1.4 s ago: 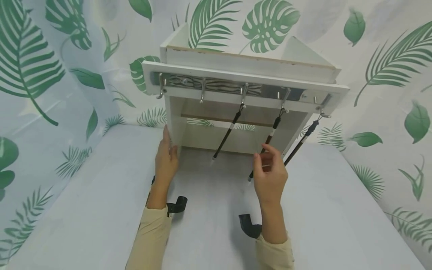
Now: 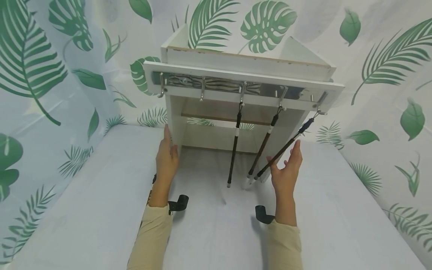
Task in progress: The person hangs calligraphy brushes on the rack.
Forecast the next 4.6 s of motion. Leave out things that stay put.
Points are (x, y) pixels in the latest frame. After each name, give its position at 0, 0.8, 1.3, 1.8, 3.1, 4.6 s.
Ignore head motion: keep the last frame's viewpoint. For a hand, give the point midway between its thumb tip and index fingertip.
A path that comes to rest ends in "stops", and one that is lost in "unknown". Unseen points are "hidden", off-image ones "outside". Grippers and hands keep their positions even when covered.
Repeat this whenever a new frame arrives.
thick brown calligraphy brush with black ends: (150, 197) (150, 197) (150, 197) (130, 219) (170, 177) (197, 158)
left hand: (179, 135) (170, 136) (153, 173) (146, 200) (179, 169) (206, 153)

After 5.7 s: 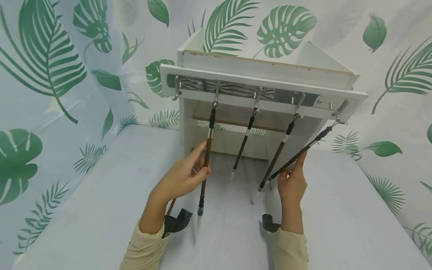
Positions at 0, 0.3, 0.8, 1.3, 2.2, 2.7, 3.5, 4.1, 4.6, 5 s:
thick brown calligraphy brush with black ends: (206, 164) (207, 164) (205, 163) (204, 156) (208, 145) stops
slim reddish-brown calligraphy brush: (171, 207) (171, 207) (171, 207) (171, 207) (171, 207) (171, 207) (168, 207) (171, 188) (169, 168) (163, 157)
left hand: (215, 155) (215, 155) (214, 157) (213, 156) (200, 167) (189, 173) (181, 191) (175, 163) (173, 148) (168, 139)

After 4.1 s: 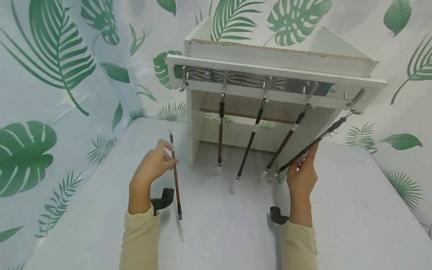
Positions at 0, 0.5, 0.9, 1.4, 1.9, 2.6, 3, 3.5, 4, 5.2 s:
slim reddish-brown calligraphy brush: (176, 180) (176, 162) (172, 150) (166, 141) (167, 138) (161, 137) (163, 138) (163, 137) (161, 135) (172, 132)
left hand: (183, 155) (181, 141) (176, 131) (179, 127) (188, 125) (189, 122) (190, 122) (192, 121) (190, 120) (192, 124)

